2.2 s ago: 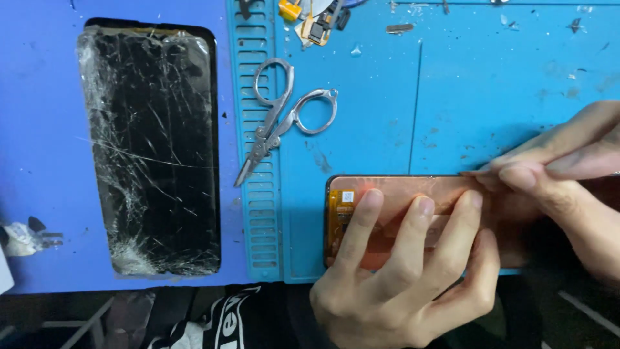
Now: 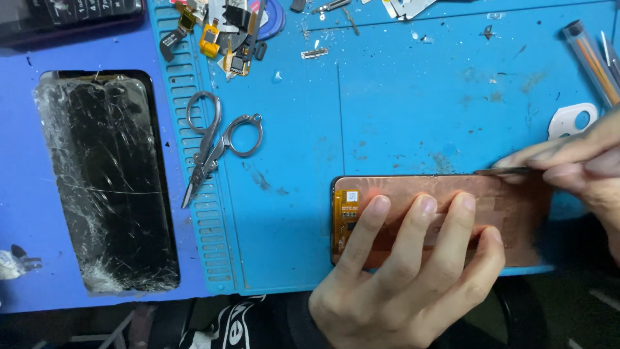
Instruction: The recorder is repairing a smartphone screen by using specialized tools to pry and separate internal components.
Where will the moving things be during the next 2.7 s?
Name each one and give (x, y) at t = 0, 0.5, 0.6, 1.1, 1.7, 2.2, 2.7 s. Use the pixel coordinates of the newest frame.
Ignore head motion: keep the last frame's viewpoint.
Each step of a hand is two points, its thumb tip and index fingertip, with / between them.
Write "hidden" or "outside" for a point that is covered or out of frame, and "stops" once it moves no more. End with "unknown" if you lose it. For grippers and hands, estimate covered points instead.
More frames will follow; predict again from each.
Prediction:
left hand: (466, 243)/(480, 238) (454, 246)/(478, 238) (459, 241)/(480, 231) (458, 241)/(486, 224) (461, 242)/(489, 228) (458, 243)/(488, 228) (457, 245)/(483, 227)

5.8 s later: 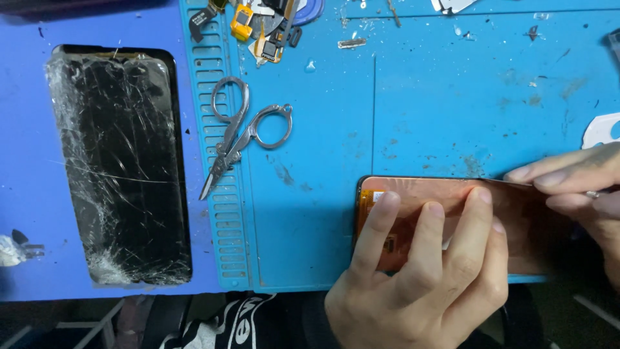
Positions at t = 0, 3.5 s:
metal scraper blade tool: (589, 194) (568, 182)
right hand: (572, 183)/(553, 185) (535, 177)/(521, 181)

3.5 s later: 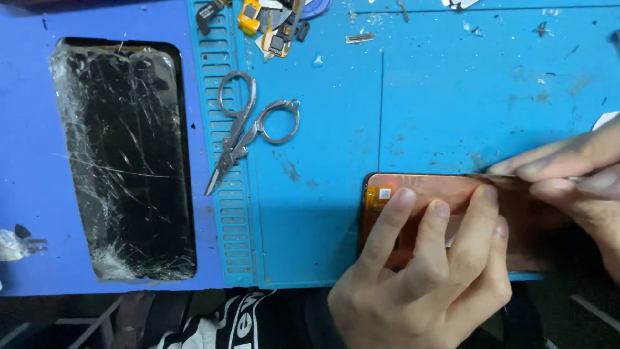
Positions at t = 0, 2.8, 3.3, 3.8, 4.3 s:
copper-backed phone display panel: (475, 223) (484, 226) (483, 225) (493, 228) (531, 233)
metal scraper blade tool: (579, 180) (572, 179) (570, 177) (596, 161) (611, 178)
left hand: (477, 240)/(479, 235) (482, 244)/(493, 227) (472, 246)/(487, 226) (484, 254)/(494, 229) (495, 265)/(517, 234)
right hand: (545, 175)/(531, 179) (537, 177)/(522, 175) (531, 174)/(506, 169) (432, 233)/(461, 218) (593, 170)/(588, 173)

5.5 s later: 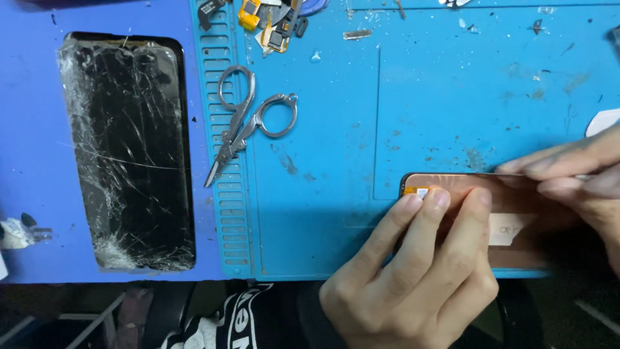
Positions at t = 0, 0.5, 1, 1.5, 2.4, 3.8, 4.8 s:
copper-backed phone display panel: (506, 221) (501, 218) (498, 222) (501, 221) (517, 242) (524, 235) (524, 232)
metal scraper blade tool: (585, 177) (575, 172) (568, 171) (567, 171) (593, 186) outside (594, 158)
left hand: (469, 244)/(456, 241) (464, 245)/(447, 246) (465, 248)/(446, 248) (463, 249)/(446, 245) (486, 272)/(466, 256) (469, 221)/(494, 229) (471, 268)/(479, 228)
right hand: (563, 168)/(555, 176) (553, 168)/(541, 170) (546, 169)/(530, 171) (541, 171)/(528, 173) (530, 183)/(526, 179) (520, 169)/(550, 162) (538, 158)/(538, 165)

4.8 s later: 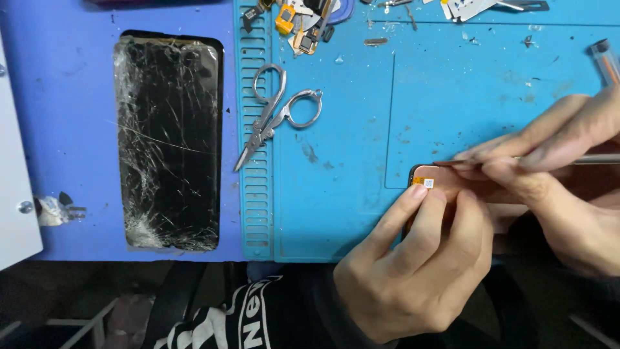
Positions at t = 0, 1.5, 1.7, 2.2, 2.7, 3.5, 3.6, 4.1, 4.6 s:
copper-backed phone display panel: (504, 209) (498, 207) (500, 206) (496, 210) (498, 211) (497, 212) (504, 210) (607, 315) (604, 321)
metal scraper blade tool: (557, 161) (555, 165) (553, 163) (539, 163) (535, 162) (553, 145) (556, 142) outside outside
left hand: (461, 242)/(468, 209) (452, 234)/(462, 210) (447, 236)/(462, 214) (455, 239)/(461, 216) (458, 249)/(461, 220) (452, 248)/(458, 221) (460, 249)/(460, 223) outside/(573, 320) (595, 345)/outside
right hand: (514, 161)/(514, 167) (521, 155)/(506, 170) (506, 161)/(480, 163) (501, 167)/(485, 177) (503, 168)/(481, 169) unknown

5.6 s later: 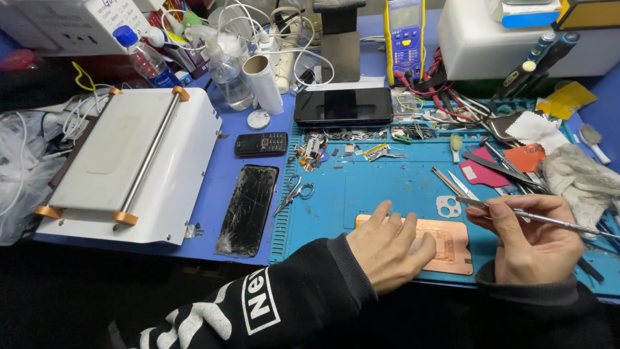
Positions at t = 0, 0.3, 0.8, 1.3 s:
metal scraper blade tool: (538, 218) (538, 215) (537, 208) (516, 205)
left hand: (418, 253)/(426, 232) (430, 254)/(442, 233) (417, 265)/(413, 253) (397, 258)/(397, 252)
right hand: (498, 203)/(512, 203) (500, 199)/(514, 203) (510, 195)/(523, 201) (484, 197)/(495, 196)

